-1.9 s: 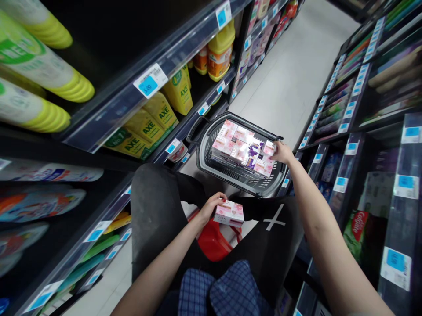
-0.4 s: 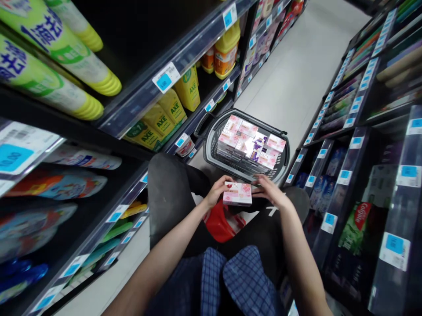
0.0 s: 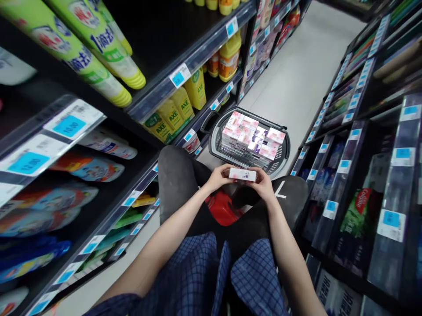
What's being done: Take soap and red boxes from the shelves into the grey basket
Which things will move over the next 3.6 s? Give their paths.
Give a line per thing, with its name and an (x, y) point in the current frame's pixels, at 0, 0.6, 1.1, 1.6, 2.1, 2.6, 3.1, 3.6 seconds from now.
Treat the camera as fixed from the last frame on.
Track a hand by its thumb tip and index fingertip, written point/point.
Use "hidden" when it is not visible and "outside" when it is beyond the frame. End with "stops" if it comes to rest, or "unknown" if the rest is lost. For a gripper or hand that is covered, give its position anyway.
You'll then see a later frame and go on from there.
pink and white soap box: (242, 175) (241, 177) (249, 173) (272, 148) stops
left hand: (237, 180)/(235, 168) (240, 185)/(237, 176) (243, 189)/(245, 172) (237, 192)/(237, 186) (236, 193)/(235, 187) stops
right hand: (244, 183)/(247, 170) (243, 179)/(247, 179) (250, 173)/(250, 175) (265, 149)/(279, 148) (267, 148)/(280, 149) (267, 147)/(281, 149) (268, 145)/(283, 149) (267, 145)/(280, 149)

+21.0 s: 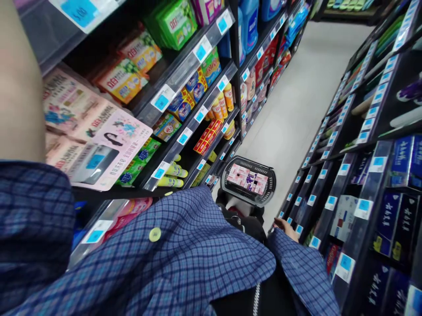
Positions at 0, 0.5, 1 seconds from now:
right hand: (276, 225)/(274, 220) (273, 219)/(271, 214) (270, 214)/(269, 210)

